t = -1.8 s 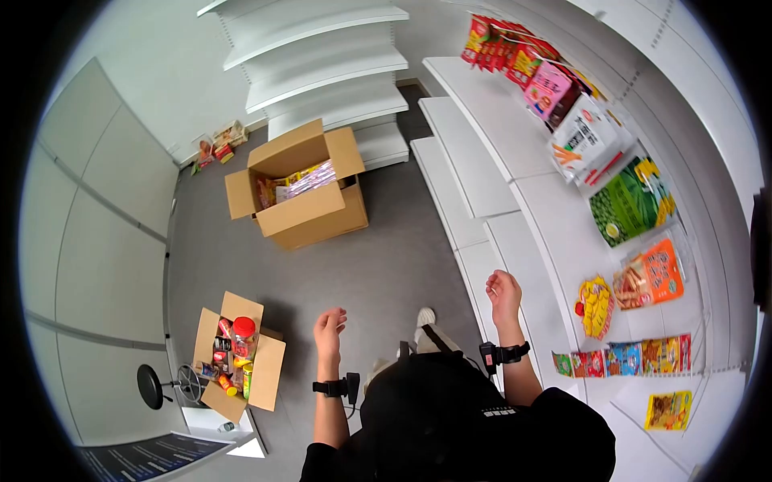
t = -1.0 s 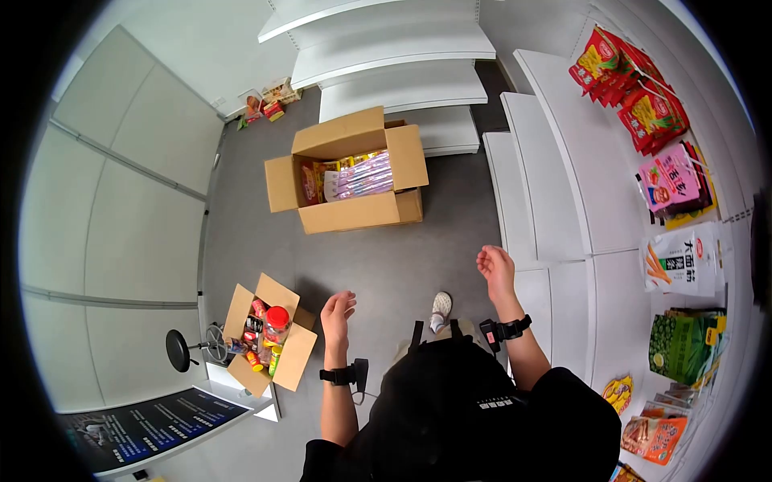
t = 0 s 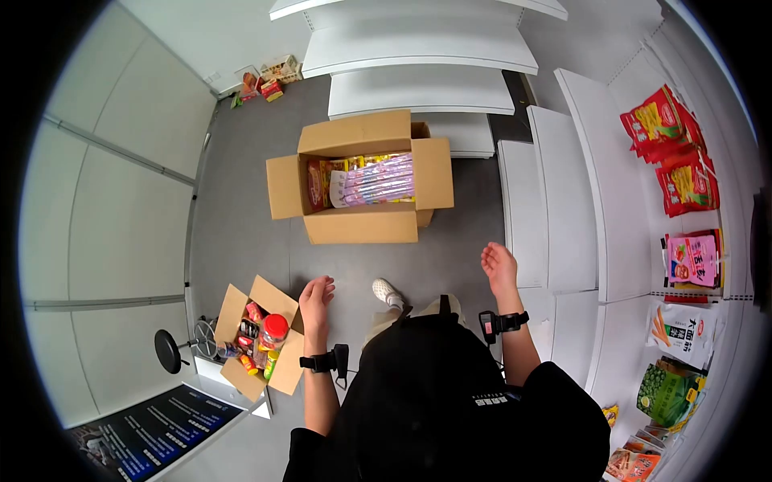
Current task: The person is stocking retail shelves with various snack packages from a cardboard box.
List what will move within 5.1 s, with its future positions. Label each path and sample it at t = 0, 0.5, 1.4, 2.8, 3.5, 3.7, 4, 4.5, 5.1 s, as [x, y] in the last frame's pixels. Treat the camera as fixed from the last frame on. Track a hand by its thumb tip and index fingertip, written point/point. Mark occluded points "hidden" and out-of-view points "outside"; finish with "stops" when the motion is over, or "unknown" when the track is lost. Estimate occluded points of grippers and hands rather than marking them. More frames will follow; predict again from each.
purple Wang's Rope candy multipack: [374, 183] [374, 183] [374, 183] [369, 188] [369, 173] [371, 168] [372, 159] [369, 143] [359, 135]
left hand: [320, 279]/[327, 276] [291, 230]/[299, 231] [323, 180]/[322, 185] [336, 191]/[336, 194] [338, 187]/[340, 190] [336, 185]/[339, 188] [336, 179]/[339, 182] [326, 162]/[331, 166] [338, 139]/[349, 140]
right hand: [495, 242]/[490, 243] [431, 209]/[430, 211] [409, 172]/[422, 183] [414, 191]/[425, 192] [417, 192]/[428, 192] [417, 189]/[426, 191] [418, 192]/[427, 196] [408, 195]/[418, 203] [343, 156]/[347, 156]

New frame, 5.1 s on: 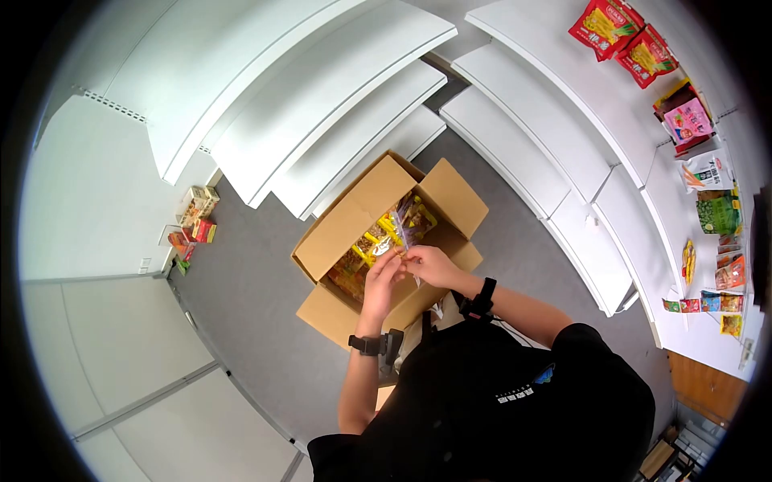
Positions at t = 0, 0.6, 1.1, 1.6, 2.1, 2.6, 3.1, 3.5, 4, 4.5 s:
purple Wang's Rope candy multipack: [403, 235] [392, 289] [388, 252] [391, 207] [427, 202] [561, 236] [645, 315] [664, 340] [677, 344] [681, 364]
left hand: [395, 260]/[402, 249] [370, 267]/[378, 256] [358, 278]/[357, 267] [368, 251]/[354, 233] [394, 238]/[391, 234] [505, 266]/[501, 260] [596, 315]/[596, 311] [632, 332]/[631, 328] [655, 329]/[653, 327] [661, 344]/[660, 342]
right hand: [405, 266]/[404, 262] [381, 268]/[382, 269] [372, 227]/[371, 227] [359, 162]/[356, 171] [479, 123]/[451, 122] [737, 287]/[723, 272] [739, 352]/[735, 344] [729, 373]/[727, 365] [723, 372]/[721, 367] [712, 388]/[711, 384]

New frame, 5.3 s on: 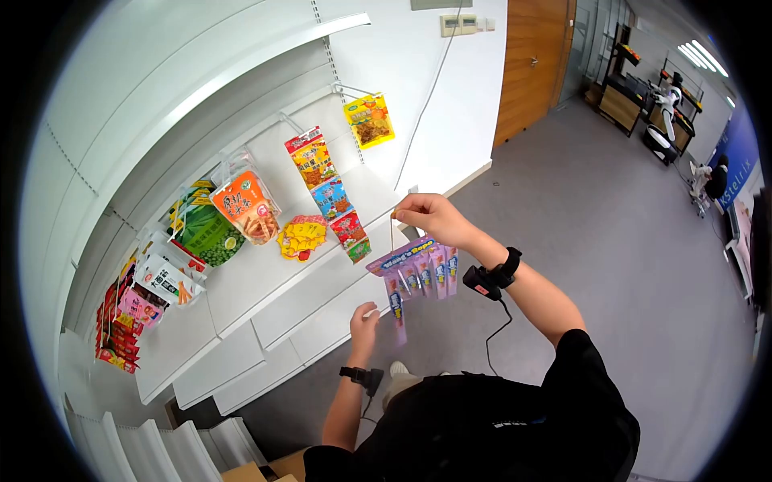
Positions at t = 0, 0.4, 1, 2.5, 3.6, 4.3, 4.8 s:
purple Wang's Rope candy multipack: [417, 272] [409, 247] [358, 205] [332, 199] [333, 214] stops
left hand: [378, 312]/[376, 306] [360, 256]/[357, 245] [339, 181]/[343, 178] [295, 184]/[299, 182] [317, 293]/[321, 291] [311, 407]/[316, 401] outside
right hand: [399, 214]/[396, 218] [387, 190]/[383, 194] [338, 154]/[334, 157] [338, 162]/[337, 166] [429, 200]/[426, 202] [381, 267]/[379, 269] [316, 361]/[318, 363]

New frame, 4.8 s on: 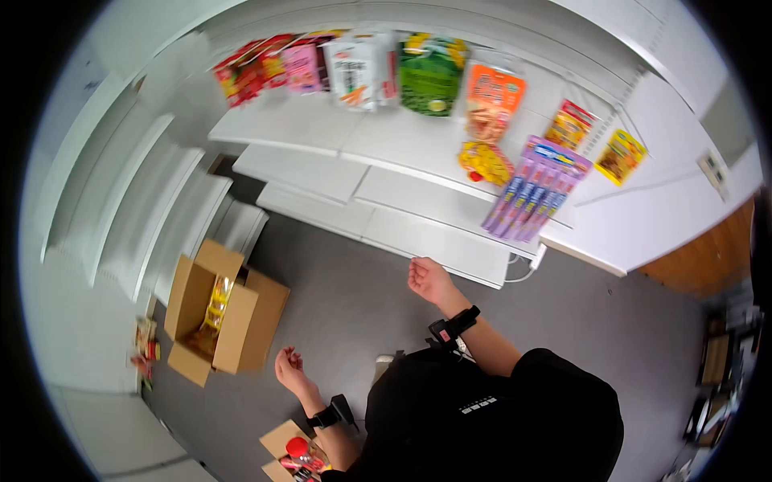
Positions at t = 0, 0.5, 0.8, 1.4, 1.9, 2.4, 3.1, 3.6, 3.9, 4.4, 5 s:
left hand: [281, 352]/[287, 349] [243, 387]/[248, 382] [241, 401]/[245, 396] [203, 368]/[206, 364] [201, 379]/[204, 375] [174, 375]/[178, 372] [188, 354]/[193, 355] [197, 345]/[199, 353] [198, 340]/[199, 346] stops
right hand: [417, 259]/[415, 261] [320, 279]/[320, 281] [286, 285]/[286, 287] [239, 258]/[238, 261] [220, 268]/[220, 271] [190, 290]/[191, 292] [188, 289]/[188, 292] [191, 281]/[191, 284] [197, 273]/[197, 276] [194, 269]/[194, 271] [194, 285]/[193, 288]

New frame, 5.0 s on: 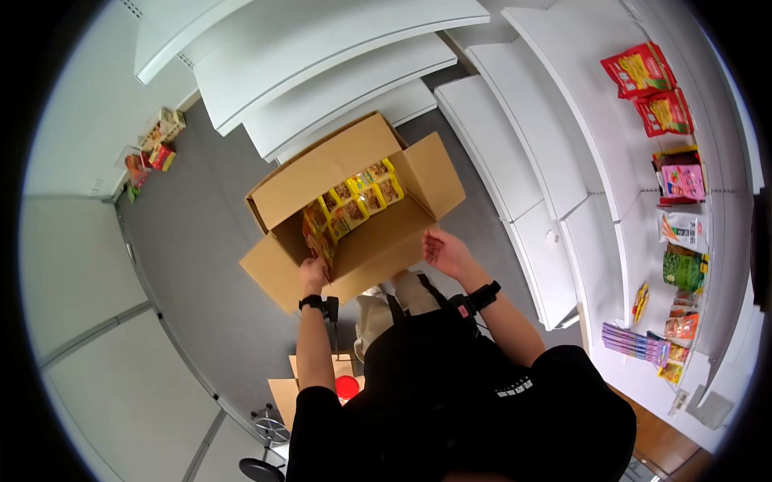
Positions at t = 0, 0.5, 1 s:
yellow snack packet strip with red header: [347, 208] [346, 231] [339, 280]
left hand: [321, 258]/[318, 261] [316, 270]/[312, 265] [326, 317]/[327, 309]
right hand: [433, 232]/[428, 234] [442, 258]/[438, 260] [412, 281]/[398, 268]

